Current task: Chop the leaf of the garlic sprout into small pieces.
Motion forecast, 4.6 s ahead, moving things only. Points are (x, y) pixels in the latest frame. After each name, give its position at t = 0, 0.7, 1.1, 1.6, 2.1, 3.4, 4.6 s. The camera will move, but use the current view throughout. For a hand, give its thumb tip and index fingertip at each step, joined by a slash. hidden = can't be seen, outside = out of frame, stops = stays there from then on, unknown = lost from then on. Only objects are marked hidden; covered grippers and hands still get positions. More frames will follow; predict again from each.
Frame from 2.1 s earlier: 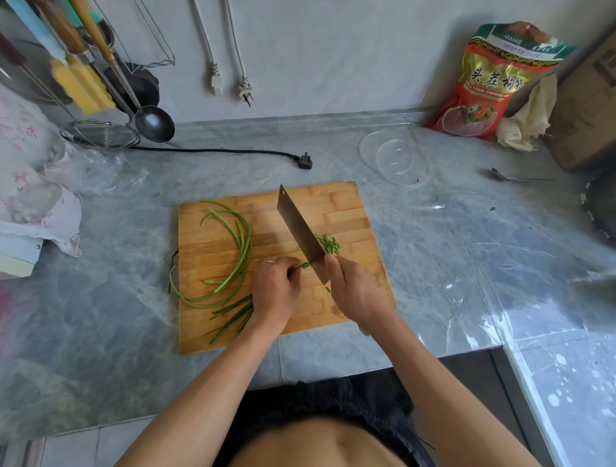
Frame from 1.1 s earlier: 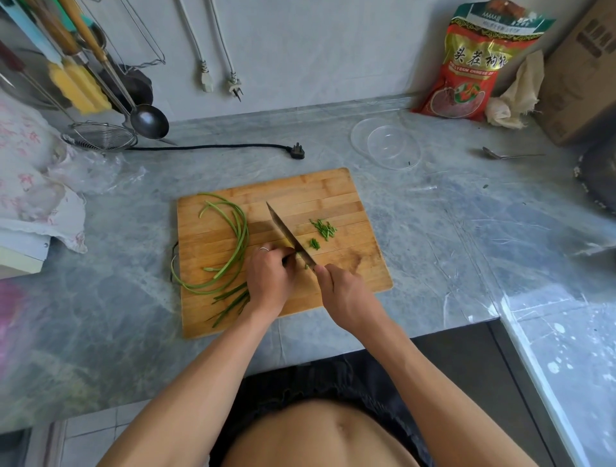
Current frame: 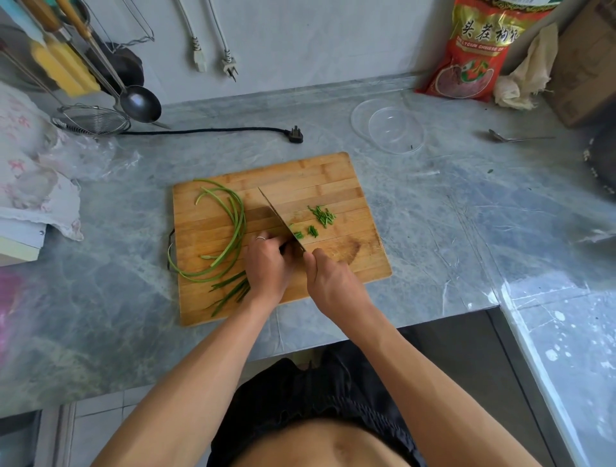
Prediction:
steel cleaver: (287, 226) (292, 219) (300, 206) (291, 225) (283, 213) (293, 205) (316, 214)
left hand: (291, 243)/(293, 248) (291, 243)/(296, 246) (288, 243)/(292, 239) (287, 241)/(294, 239) (288, 241)/(296, 241) (287, 247)/(290, 241) (279, 251)/(282, 247)
right hand: (306, 251)/(315, 271) (312, 239)/(310, 255) (321, 228)/(322, 254) (314, 246)/(323, 275) (303, 240)/(307, 255) (315, 219)/(316, 246) (345, 221)/(341, 246)

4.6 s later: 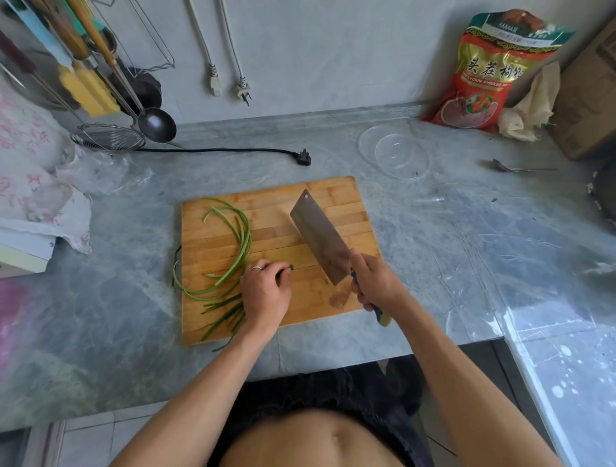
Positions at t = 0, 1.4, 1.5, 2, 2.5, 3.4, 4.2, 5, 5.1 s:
steel cleaver: (322, 239) (315, 240) (313, 242) (313, 244) (316, 247) (322, 252) stops
bunch of dark green garlic sprout leaves: (236, 305) (260, 307) (259, 306) (266, 303) (264, 305) (268, 305) (267, 308) (262, 305) (262, 306)
left hand: (284, 272)/(287, 268) (303, 264)/(303, 261) (302, 268)/(303, 263) (302, 258)/(304, 258) (301, 257)/(304, 256) (301, 256)/(305, 258) (300, 258)/(304, 260) stops
right hand: (351, 247)/(346, 271) (342, 257)/(352, 280) (340, 263)/(351, 280) (342, 260)/(358, 284) (344, 267)/(360, 287) (352, 272)/(364, 292) (352, 267)/(359, 287) (355, 271)/(369, 294) (355, 273)/(370, 295)

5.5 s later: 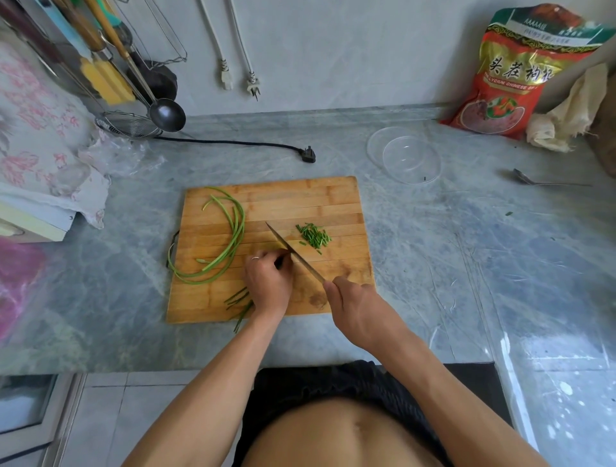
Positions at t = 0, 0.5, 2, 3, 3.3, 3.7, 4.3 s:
right hand: (326, 282)/(340, 306) (328, 286)/(340, 310) (323, 285)/(334, 303) (324, 277)/(333, 298) (319, 279)/(331, 299) (333, 294)/(346, 315) (324, 289)/(337, 305)

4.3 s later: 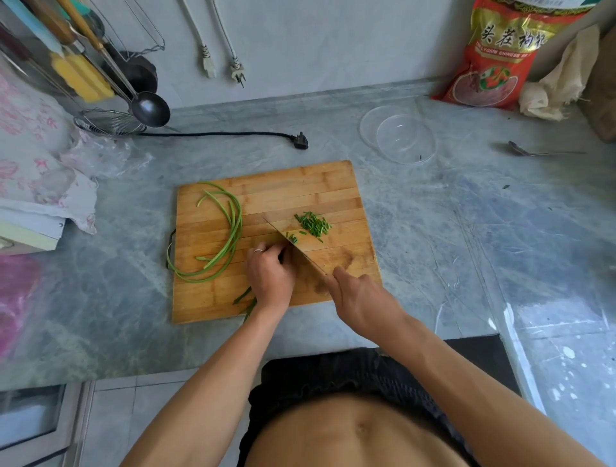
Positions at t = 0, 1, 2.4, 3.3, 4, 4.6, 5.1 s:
steel cleaver: (300, 251) (305, 231) (306, 258) (299, 241) (306, 254) (304, 261) (297, 257)
right hand: (329, 277)/(343, 291) (332, 253)/(342, 277) (334, 288)/(347, 303) (322, 264)/(330, 282) (335, 277)/(347, 302) (332, 288)/(344, 306) (323, 282)/(336, 296)

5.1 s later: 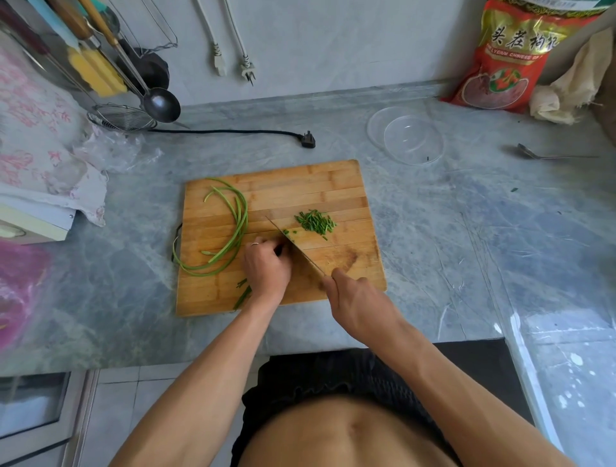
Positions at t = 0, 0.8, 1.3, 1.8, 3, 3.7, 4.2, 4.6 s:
steel cleaver: (301, 252) (305, 238) (312, 241) (303, 259) (297, 261) (289, 239) (303, 229) (298, 244)
bunch of dark green garlic sprout leaves: (245, 294) (246, 294) (244, 297) (243, 301) (241, 306) (240, 306) (239, 307) (242, 302)
right hand: (327, 278)/(340, 292) (331, 262)/(339, 286) (341, 267)/(355, 292) (334, 283)/(350, 307) (324, 285)/(336, 298) (318, 261)/(330, 285) (328, 249)/(339, 273) (325, 266)/(337, 289)

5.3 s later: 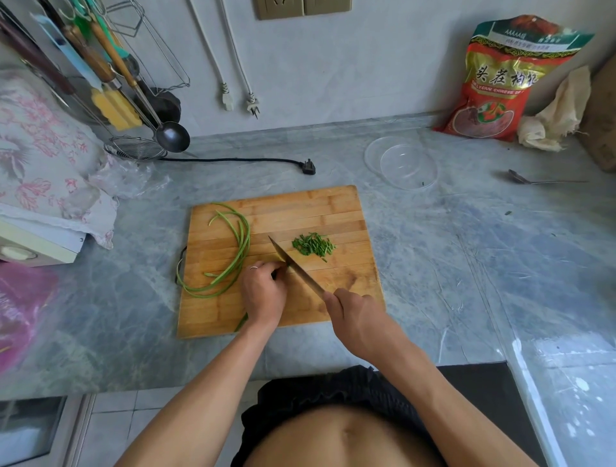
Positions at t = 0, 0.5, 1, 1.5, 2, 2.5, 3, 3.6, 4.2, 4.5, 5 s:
steel cleaver: (299, 271) (300, 275) (301, 277) (295, 269) (295, 271) (309, 262) (299, 266) (294, 268) (283, 227) (288, 216) (298, 255)
right hand: (326, 291)/(342, 318) (328, 298)/(342, 315) (332, 303)/(344, 317) (320, 296)/(332, 308) (320, 296)/(331, 306) (332, 285)/(339, 304) (323, 289)/(334, 314) (320, 291)/(324, 303) (302, 237)/(301, 258) (309, 235)/(306, 257) (322, 273)/(331, 296)

